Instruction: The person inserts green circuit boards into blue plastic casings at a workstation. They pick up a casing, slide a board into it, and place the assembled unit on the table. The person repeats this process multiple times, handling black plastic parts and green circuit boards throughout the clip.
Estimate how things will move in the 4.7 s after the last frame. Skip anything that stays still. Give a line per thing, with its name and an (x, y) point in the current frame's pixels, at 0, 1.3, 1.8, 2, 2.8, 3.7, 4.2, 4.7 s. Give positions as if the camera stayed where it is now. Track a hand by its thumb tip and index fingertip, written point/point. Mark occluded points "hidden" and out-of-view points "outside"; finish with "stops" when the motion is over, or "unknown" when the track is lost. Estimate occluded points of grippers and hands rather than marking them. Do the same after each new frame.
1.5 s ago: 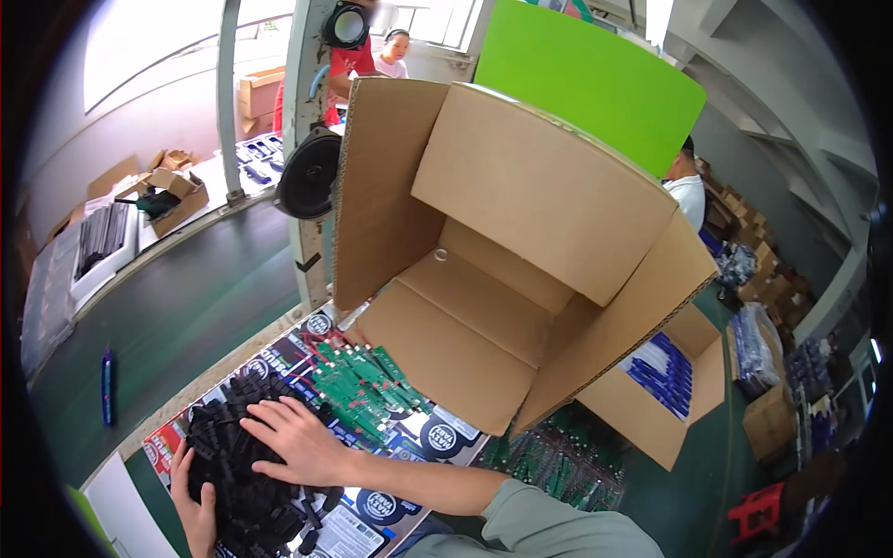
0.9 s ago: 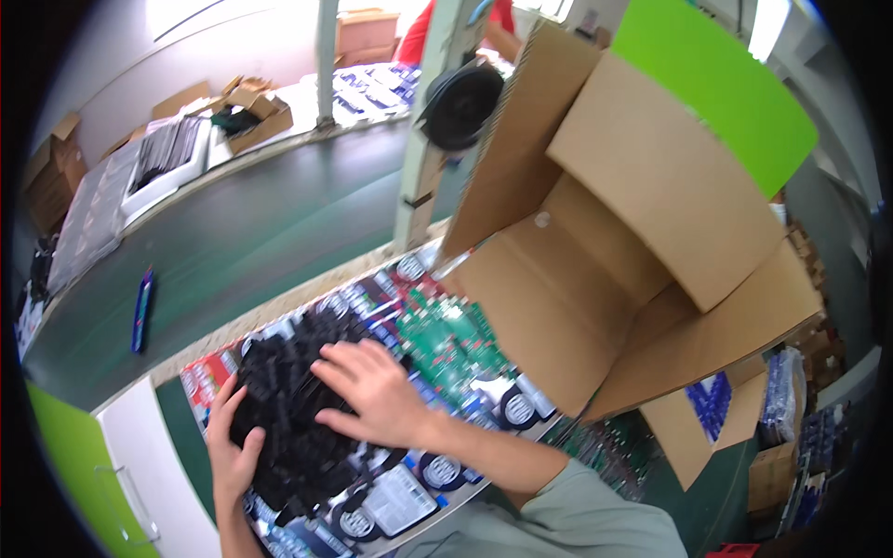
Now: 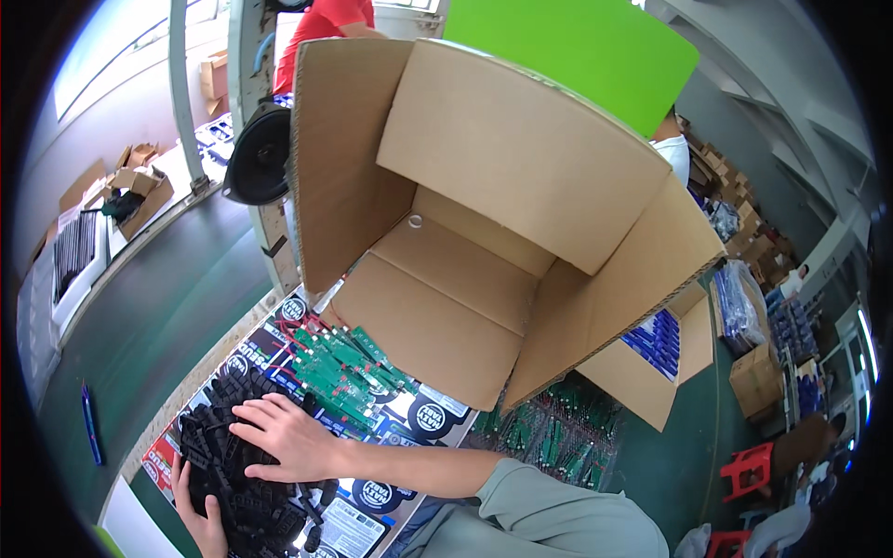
right hand: (255, 473)/(237, 425) (255, 465)/(237, 420) (256, 465)/(238, 420) (256, 465)/(239, 421) (265, 433)/(250, 416) (261, 440)/(251, 416) (262, 439)/(250, 416) (270, 416)/(258, 401)

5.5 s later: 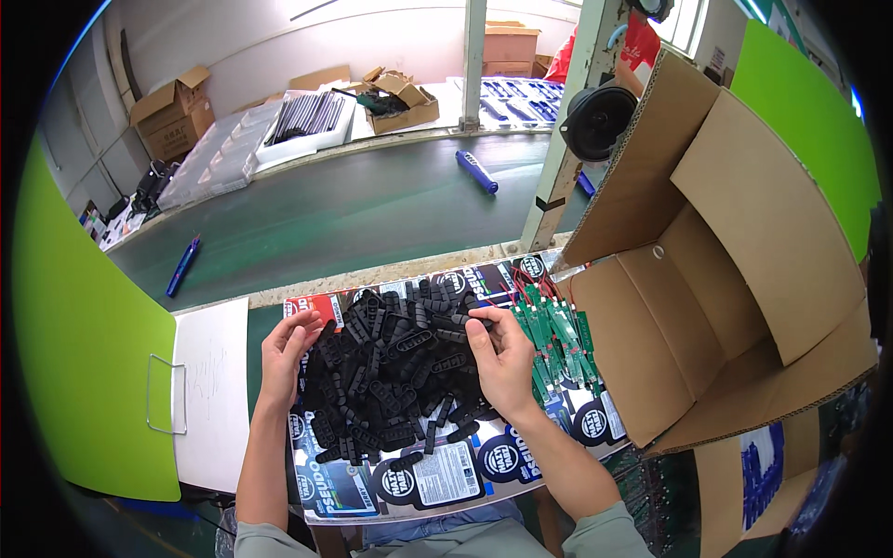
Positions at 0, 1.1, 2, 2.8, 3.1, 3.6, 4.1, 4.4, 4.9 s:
blue plastic casing: (477, 172) (444, 165) (265, 317) (278, 320) (263, 322) (274, 326) (292, 325) stops
black button pad: (462, 321) (463, 336) (490, 314) (342, 311) (317, 311) (338, 315) (329, 323) stops
green circuit board with wires: hidden hidden hidden hidden hidden hidden hidden (572, 333) (576, 301)
left hand: (303, 324)/(312, 313) (445, 194)/(439, 175) (310, 324)/(311, 307) (329, 337)/(332, 319) (331, 338)/(334, 321) (333, 340)/(332, 332) (325, 340)/(331, 332) stops
right hand: (468, 324)/(471, 316) (461, 349)/(469, 328) (500, 317)/(501, 300) (348, 316)/(348, 301) (327, 311)/(327, 300) (332, 316)/(344, 272) (506, 304)/(513, 293) (570, 321)/(576, 311) (573, 295)/(581, 288)

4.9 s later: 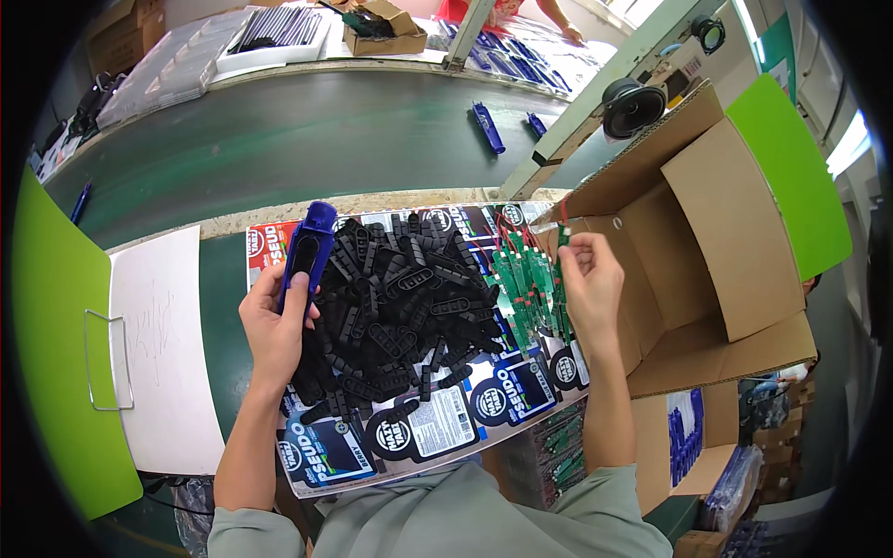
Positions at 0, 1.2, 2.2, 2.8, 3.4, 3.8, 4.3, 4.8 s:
blue plastic casing: (306, 258) (328, 266) (331, 268) (339, 269) (310, 264) (243, 237) (284, 145) (278, 140)
black button pad: (304, 254) (334, 254) hidden hidden hidden hidden hidden hidden
black button pad: hidden hidden hidden hidden hidden (444, 273) (471, 252) (467, 250)
green circuit board with wires: (564, 255) (323, 298) (331, 270) (339, 266) (310, 258) (243, 232) (284, 142) (278, 139)
left hand: (302, 275)/(306, 266) (305, 272)/(332, 258) (336, 294)/(342, 262) (338, 293)/(344, 263) (309, 278)/(313, 251) (247, 250)/(247, 230) (278, 155)/(274, 146) (268, 151)/(262, 144)
right hand: (562, 249)/(569, 244) (350, 280)/(351, 254) (345, 266)/(354, 230) (347, 262)/(364, 220) (456, 259)/(459, 247) (447, 282)/(445, 271) (480, 258)/(477, 247) (476, 261)/(475, 245)

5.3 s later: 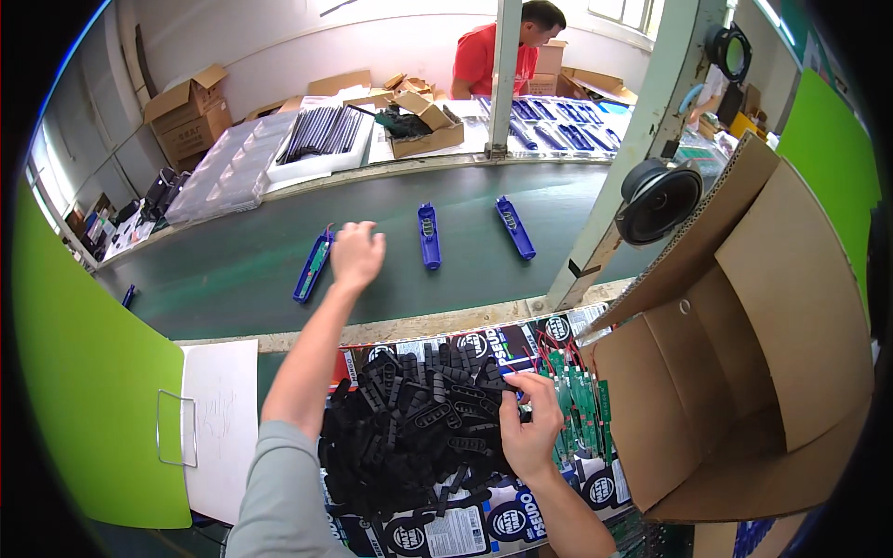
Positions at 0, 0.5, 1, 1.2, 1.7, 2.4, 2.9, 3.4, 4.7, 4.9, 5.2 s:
blue plastic casing: (430, 236) (430, 239) (321, 428) (303, 471) (291, 482) (294, 499) (321, 511) (316, 504) (287, 492) stops
black button pad: (500, 384) (490, 386) (487, 377) (486, 379) (391, 415) (390, 415) (379, 410) stops
green circuit board with wires: hidden hidden hidden hidden hidden hidden hidden (576, 382) (361, 453) stops
left hand: (380, 235)/(372, 227) (415, 247)/(411, 226) (326, 377)/(332, 348) (339, 407)/(340, 382) (365, 423)/(362, 395) (368, 429)/(362, 415) (367, 429)/(368, 415) (369, 425)/(368, 412) (357, 421)/(379, 399) stops
right hand: (507, 393)/(508, 378) (503, 391)/(505, 379) (498, 386)/(505, 373) (500, 386)/(505, 375) (407, 419)/(407, 410) (389, 415)/(401, 371) (565, 370)/(572, 361) (576, 370)/(582, 360) (377, 443)/(374, 424) stops

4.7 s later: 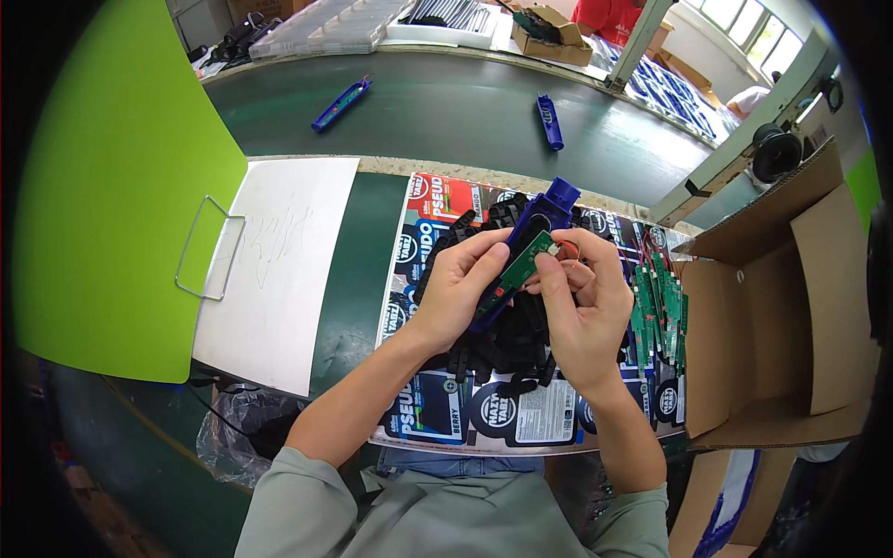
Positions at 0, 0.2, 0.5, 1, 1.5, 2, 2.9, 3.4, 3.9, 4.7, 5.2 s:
blue plastic casing: (525, 248) (524, 250) (523, 255) (520, 256) (532, 250) (532, 249) (490, 214) (449, 133) (421, 102) (371, 107) (371, 107)
blue plastic casing: (550, 123) (550, 123) (550, 123) (550, 123) (550, 123) (550, 123) (550, 123) (550, 123) (550, 123) (575, 84) (598, 201)
green circuit board with wires: (516, 272) (520, 270) (515, 271) (514, 275) (534, 249) (532, 244) (491, 206) (452, 126) (421, 101) (373, 105) (373, 105)
left hand: (502, 243)/(522, 230) (502, 245)/(520, 232) (501, 247)/(520, 233) (499, 246)/(519, 233) (517, 271)/(524, 240) (510, 265)/(519, 235) (461, 222)/(465, 199) (425, 143)/(425, 131) (395, 115)/(395, 109) (441, 113)/(436, 89) (527, 228)/(536, 193)
right hand: (544, 260)/(550, 235) (545, 258)/(551, 234) (541, 254)/(547, 230) (543, 255)/(547, 233) (537, 251)/(562, 217) (530, 243)/(548, 219) (614, 254)/(617, 253) (628, 258)/(628, 263) (612, 266)/(614, 257) (622, 268)/(632, 256) (625, 260)/(636, 250)

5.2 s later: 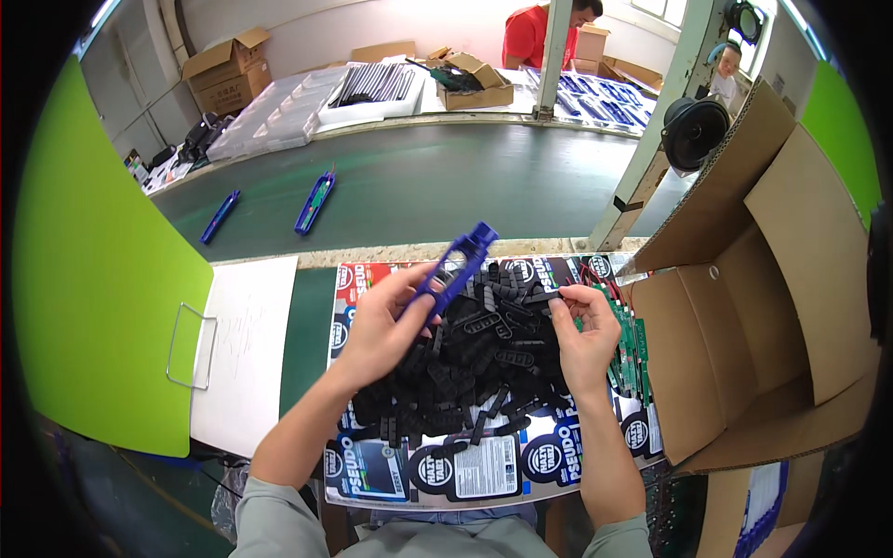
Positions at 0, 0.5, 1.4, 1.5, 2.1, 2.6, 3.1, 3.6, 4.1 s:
blue plastic casing: (449, 275) (454, 337) (462, 349) (466, 350) (464, 352) (452, 335) (422, 336) stops
black button pad: (541, 297) (471, 332) (473, 341) (478, 343) (476, 346) (466, 325) (452, 313) stops
green circuit board with wires: hidden hidden hidden hidden (606, 342) (599, 335) (444, 356) (433, 353) (433, 357)
left hand: (431, 301)/(437, 264) (448, 354)/(457, 323) (447, 360)/(450, 341) (452, 361)/(454, 343) (449, 355)/(453, 340) (455, 354)/(454, 316) (419, 320)/(444, 307) stops
right hand: (552, 305)/(562, 291) (485, 331)/(493, 320) (595, 318)/(605, 306) (623, 315)/(628, 311) (605, 322)/(610, 314) (615, 314)/(629, 274) (471, 346)/(480, 311) (457, 342)/(463, 316) (458, 345)/(464, 317)

